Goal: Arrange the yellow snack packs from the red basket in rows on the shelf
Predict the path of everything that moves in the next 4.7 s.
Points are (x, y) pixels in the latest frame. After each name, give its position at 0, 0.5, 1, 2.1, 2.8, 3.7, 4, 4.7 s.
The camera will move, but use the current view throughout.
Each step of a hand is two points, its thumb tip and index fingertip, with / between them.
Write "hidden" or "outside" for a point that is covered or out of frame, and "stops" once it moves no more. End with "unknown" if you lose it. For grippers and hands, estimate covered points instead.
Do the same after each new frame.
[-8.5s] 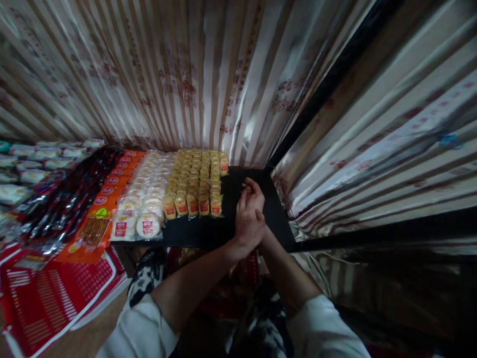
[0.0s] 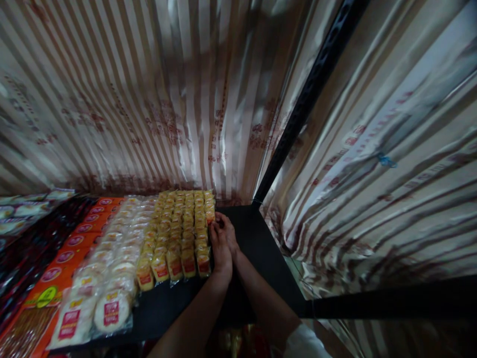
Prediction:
yellow snack pack: hidden hidden hidden hidden hidden hidden outside (227, 249)
left hand: (219, 227)/(215, 220) (219, 232)/(214, 225) (219, 231)/(215, 223) (227, 270)/(227, 258) unknown

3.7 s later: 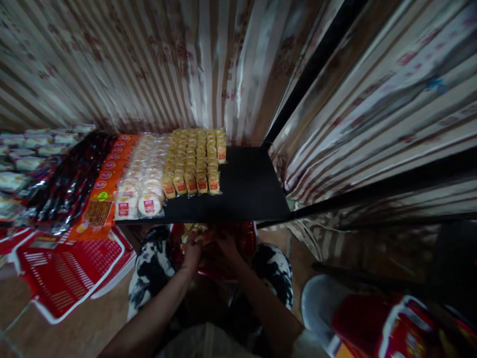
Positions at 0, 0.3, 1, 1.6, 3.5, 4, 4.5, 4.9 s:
yellow snack pack: hidden (216, 235) (237, 174) (224, 158) stops
right hand: (214, 233)/(214, 231) (231, 246)/(225, 228) (236, 181)/(237, 175) (228, 166)/(228, 157) (197, 238)/(194, 237) unknown

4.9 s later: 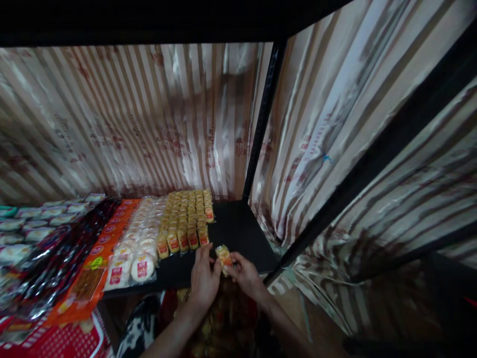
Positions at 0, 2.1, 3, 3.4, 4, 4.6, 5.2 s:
yellow snack pack: (224, 258) (209, 218) (209, 218) (209, 218) (209, 218) (209, 218) hidden
yellow snack pack: hidden hidden hidden hidden (216, 286) (219, 233) (211, 223)
left hand: (215, 262)/(215, 247) (223, 264)/(219, 249) (182, 327)/(187, 318) (186, 318)/(185, 315) (214, 294)/(215, 291) (225, 252)/(221, 241) (220, 240)/(214, 233)
right hand: (225, 266)/(224, 260) (219, 249)/(218, 240) unknown

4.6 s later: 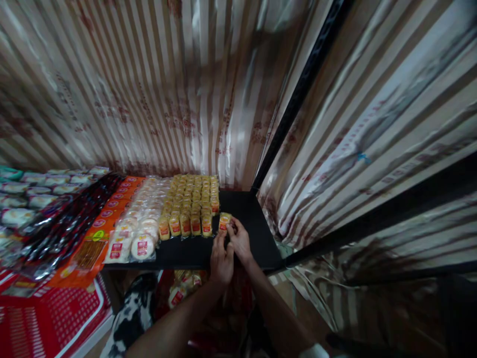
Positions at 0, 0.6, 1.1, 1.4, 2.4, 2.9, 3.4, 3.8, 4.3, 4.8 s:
yellow snack pack: (224, 224) (216, 212) stops
yellow snack pack: hidden hidden hidden hidden hidden hidden (212, 289) (216, 286) (231, 257) (218, 221)
left hand: (228, 244)/(226, 232) (224, 231)/(217, 222) unknown
right hand: (228, 225)/(228, 218) (219, 215)/(220, 208) (219, 215)/(218, 208) (217, 215)/(218, 208) (200, 295)/(198, 292) (197, 293)/(195, 287) (217, 295)/(209, 296) (231, 284)/(217, 290) (232, 262)/(232, 256) (221, 224)/(220, 214)

